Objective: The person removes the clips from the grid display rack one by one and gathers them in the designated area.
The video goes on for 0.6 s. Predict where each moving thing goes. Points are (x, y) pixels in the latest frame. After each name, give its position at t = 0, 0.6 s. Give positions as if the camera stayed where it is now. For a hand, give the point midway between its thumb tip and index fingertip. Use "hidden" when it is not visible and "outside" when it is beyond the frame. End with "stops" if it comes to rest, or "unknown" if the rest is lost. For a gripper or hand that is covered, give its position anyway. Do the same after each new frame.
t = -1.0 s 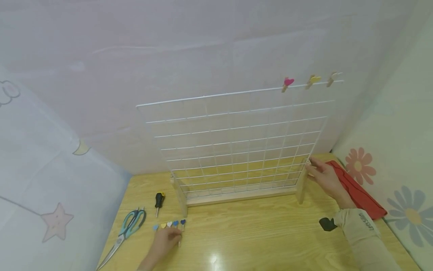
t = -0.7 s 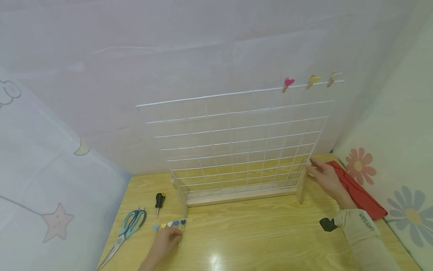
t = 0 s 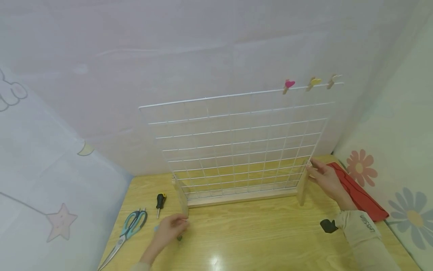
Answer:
left hand: (183, 220) (212, 193)

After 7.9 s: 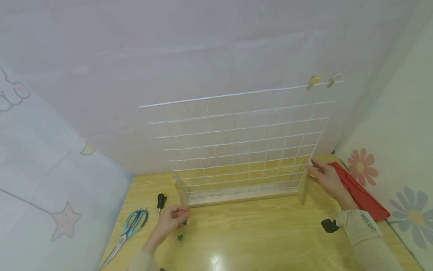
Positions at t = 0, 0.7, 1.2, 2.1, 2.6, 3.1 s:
pink heart clip: (187, 219) (178, 233) (173, 242) (173, 241) (173, 242) hidden
left hand: (183, 213) (167, 237) (168, 240) (166, 235) (180, 216) (213, 197)

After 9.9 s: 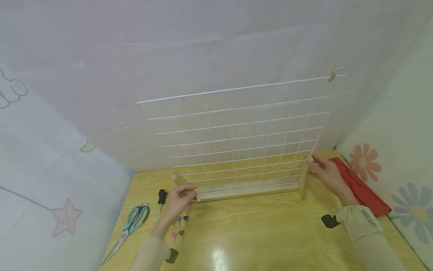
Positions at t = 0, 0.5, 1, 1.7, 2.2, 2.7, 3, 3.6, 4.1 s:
yellow heart clip: (196, 196) (180, 212) (168, 220) (164, 239) (167, 239) (167, 238) (167, 239) (167, 239) hidden
left hand: (191, 192) (175, 206) (164, 214) (158, 232) (161, 236) (164, 236) (163, 236) (160, 230) (188, 212)

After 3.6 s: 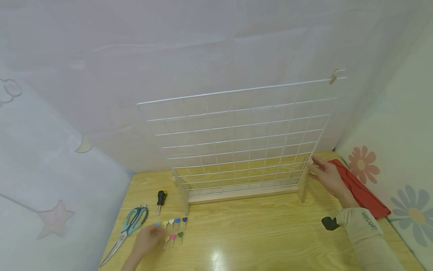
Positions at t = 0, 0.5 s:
left hand: (159, 231) (187, 214)

